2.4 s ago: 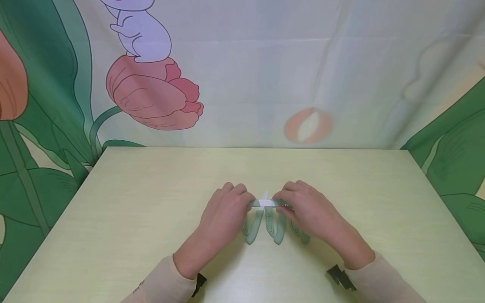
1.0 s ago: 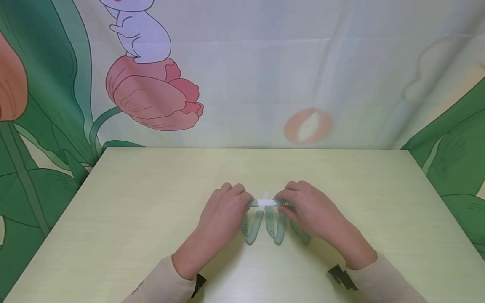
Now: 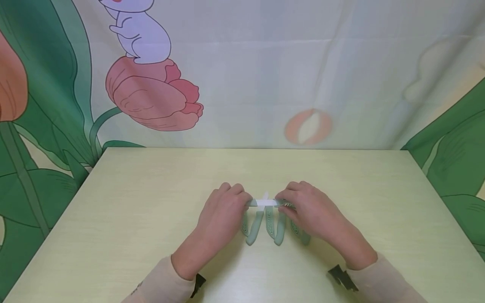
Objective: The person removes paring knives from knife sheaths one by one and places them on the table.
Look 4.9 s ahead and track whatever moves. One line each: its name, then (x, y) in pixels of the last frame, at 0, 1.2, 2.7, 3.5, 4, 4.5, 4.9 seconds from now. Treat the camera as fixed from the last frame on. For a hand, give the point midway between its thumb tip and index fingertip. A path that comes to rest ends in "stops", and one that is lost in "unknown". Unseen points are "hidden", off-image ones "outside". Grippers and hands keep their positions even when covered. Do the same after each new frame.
paring knife with green handle and white blade: (252, 203) (250, 203) (240, 198) (224, 192) (214, 192) (206, 194) (202, 197)
green knife sheath: (289, 204) (290, 205) (291, 202) (275, 197) (259, 196) (242, 198) (226, 201)
left hand: (241, 199) (238, 200) (230, 195) (215, 193) (206, 195) (200, 196) (196, 197)
right hand: (269, 201) (270, 201) (274, 198) (259, 191) (246, 187) (230, 185) (219, 187)

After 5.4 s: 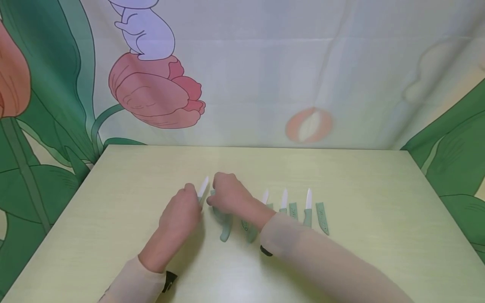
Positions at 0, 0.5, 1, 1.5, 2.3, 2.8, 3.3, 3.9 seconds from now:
green knife sheath: (216, 206) (212, 213) (212, 217) stops
right hand: (212, 190) (209, 200) (210, 203) (211, 204) (210, 204) (212, 196) (223, 191) unknown

